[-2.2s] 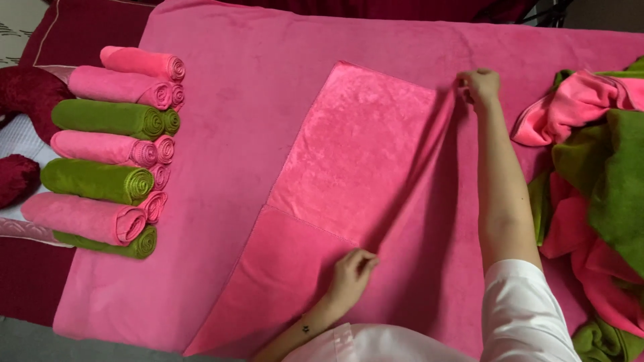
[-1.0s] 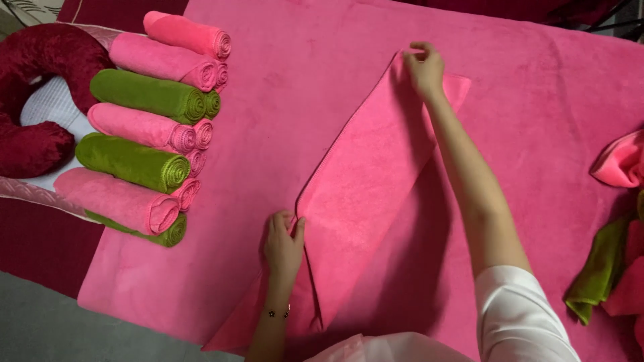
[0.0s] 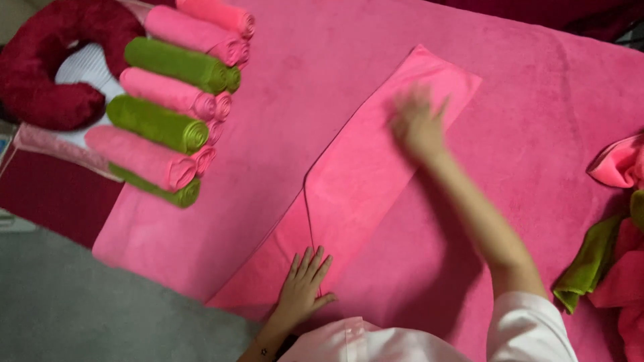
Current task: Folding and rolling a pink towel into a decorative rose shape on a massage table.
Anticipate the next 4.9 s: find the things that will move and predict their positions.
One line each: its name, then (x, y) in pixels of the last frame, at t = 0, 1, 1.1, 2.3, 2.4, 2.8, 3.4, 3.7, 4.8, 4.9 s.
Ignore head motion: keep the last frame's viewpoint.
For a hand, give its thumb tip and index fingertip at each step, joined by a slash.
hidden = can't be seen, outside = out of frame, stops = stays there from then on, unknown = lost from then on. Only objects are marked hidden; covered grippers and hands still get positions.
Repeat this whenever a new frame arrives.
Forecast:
pink towel: (352, 181) (353, 198) (352, 199) (350, 200) (347, 191) (352, 187) (354, 190) (348, 198) (420, 284) (416, 266)
left hand: (339, 298)/(330, 257) (316, 183)/(303, 175) (316, 223)/(307, 215) (331, 292)/(318, 261) (351, 294)/(343, 261) (335, 293)/(331, 272) (322, 293)/(322, 282) (314, 296)/(316, 289) (253, 283)/(252, 278) (268, 260)/(268, 257)
right hand: (392, 123)/(393, 98) (324, 292)/(325, 285) (326, 294)/(329, 289) (347, 252)/(343, 234) (358, 232)/(357, 209) (441, 122)/(448, 100) (373, 248)/(359, 210) (388, 188)/(367, 182) (589, 222)/(593, 214) (569, 207)/(576, 197)

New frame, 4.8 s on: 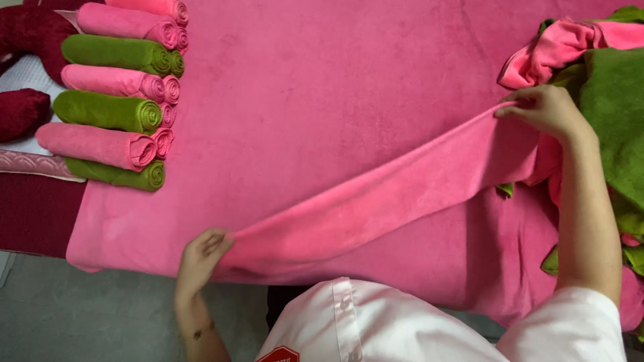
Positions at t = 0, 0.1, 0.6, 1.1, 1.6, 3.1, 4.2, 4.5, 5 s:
pink towel: (377, 201) (373, 190) (360, 163) (347, 159) (348, 160) (348, 162) (351, 157) (349, 156) (346, 162)
left hand: (230, 243)/(229, 239) (241, 221)/(241, 219) (242, 170)/(243, 169) (242, 178)/(228, 180) (216, 233)/(200, 239) (313, 188)/(286, 165) (238, 230)/(204, 223) (293, 177)/(273, 160) (272, 188)/(235, 174)
right hand: (495, 112)/(497, 107) (481, 108)/(486, 101) (452, 84)/(455, 78) (444, 78)/(455, 58) (416, 115)/(431, 98) (453, 79)/(467, 63) (452, 133)/(469, 117) (308, 172)/(305, 152) (369, 125)/(378, 102)

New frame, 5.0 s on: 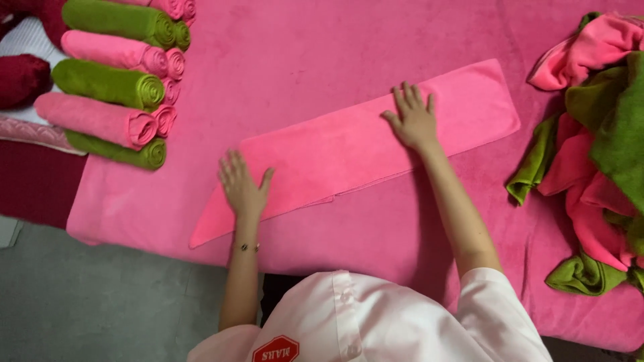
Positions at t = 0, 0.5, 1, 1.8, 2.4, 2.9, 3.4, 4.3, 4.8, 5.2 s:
pink towel: (352, 148) (359, 146) (356, 148) (358, 143) (339, 157) (334, 167) (343, 160) (335, 162) (336, 157) (335, 156)
left hand: (274, 169)/(237, 151) (217, 205)/(182, 201) (404, 150)/(394, 120) (435, 99)/(430, 91) (462, 73)/(431, 73) (392, 110)/(391, 98) (430, 95)/(408, 98) (419, 96)/(427, 70) (403, 111)/(399, 91) (381, 110)/(375, 102)
right hand: (380, 110)/(393, 86) (472, 76)/(491, 58) (409, 147)/(419, 126) (504, 115)/(514, 123) (446, 144)/(450, 139) (397, 176)/(400, 175) (409, 169)/(417, 162) (447, 157)/(447, 162) (428, 133)/(436, 119) (435, 126)/(450, 109)

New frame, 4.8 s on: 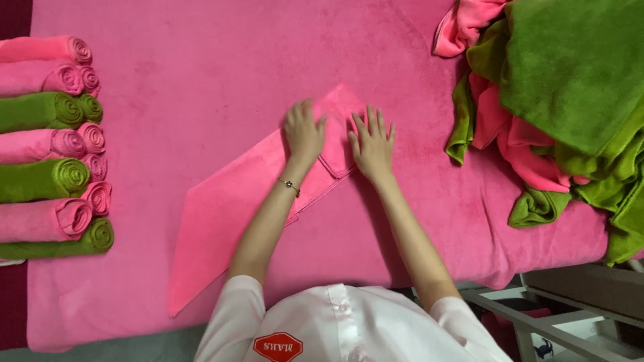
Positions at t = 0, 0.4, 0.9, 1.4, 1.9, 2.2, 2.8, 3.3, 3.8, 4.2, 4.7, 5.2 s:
pink towel: (277, 181) (277, 180) (276, 180) (266, 182) (283, 180) (285, 178) (277, 175) (281, 173) (286, 173) (289, 173) (300, 172) (297, 170)
left hand: (325, 118)/(314, 102) (306, 123)/(297, 117) (302, 121)/(290, 114) (347, 167)/(336, 143) (301, 122)/(292, 120) (294, 120)/(287, 112) (360, 79)/(346, 102) (340, 93)/(331, 92) (335, 96)/(346, 76) (338, 99)/(340, 93) (338, 96)/(337, 94) (338, 103)/(327, 98)
right hand: (352, 132)/(355, 117) (358, 123)/(365, 103) (322, 129)/(327, 106) (324, 99)/(322, 83) (335, 175)/(338, 165) (345, 170)/(347, 166) (373, 135)/(381, 126) (378, 144)/(372, 138) (373, 136)/(379, 126) (377, 142)/(384, 135) (379, 149)/(381, 145) (370, 134)/(372, 127)

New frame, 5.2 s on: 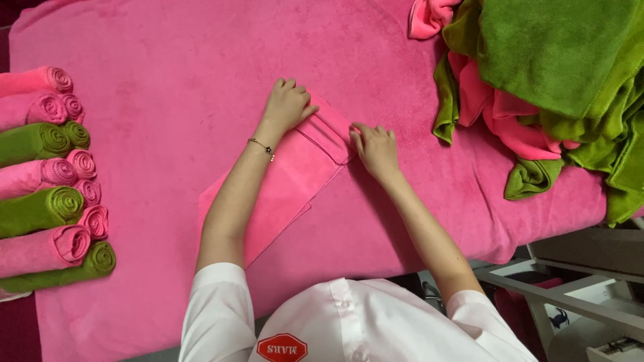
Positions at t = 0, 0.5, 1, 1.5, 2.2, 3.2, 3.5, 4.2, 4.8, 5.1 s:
pink towel: (284, 178) (283, 178) (282, 180) (275, 175) (283, 176) (280, 173) (281, 171) (288, 165) (293, 166) (301, 160)
left hand: (316, 107)/(305, 103) (315, 135)/(310, 128) (303, 141)/(301, 139) (333, 157)/(332, 154) (332, 95)/(310, 110) (294, 119)/(274, 113) (297, 112)/(288, 121) (299, 110)/(284, 109) (294, 120)/(288, 108) (311, 100)/(293, 101)
right hand: (351, 133)/(353, 126) (335, 129)/(343, 120) (335, 128)/(343, 119) (336, 127)/(344, 118) (332, 132)/(337, 125) (323, 153)/(338, 141) (322, 157)/(331, 145) (342, 151)/(336, 146) (329, 167)/(344, 148) (340, 158)/(350, 140)

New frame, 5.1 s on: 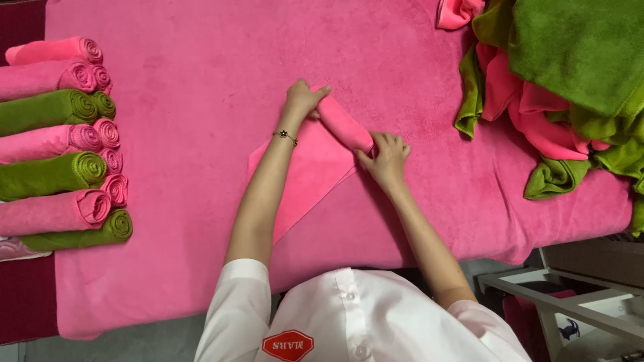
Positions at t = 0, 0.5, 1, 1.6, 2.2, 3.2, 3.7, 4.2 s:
pink towel: (317, 151) (319, 152) (317, 152) (326, 143) (323, 144) (326, 141) (325, 146) (329, 141)
left hand: (332, 90)/(313, 91) (316, 100)/(308, 92) (317, 104)/(306, 106) (318, 98)/(309, 90) (309, 119)/(301, 105) (312, 118)/(306, 101) (309, 126)/(301, 116) (310, 117)/(302, 105)

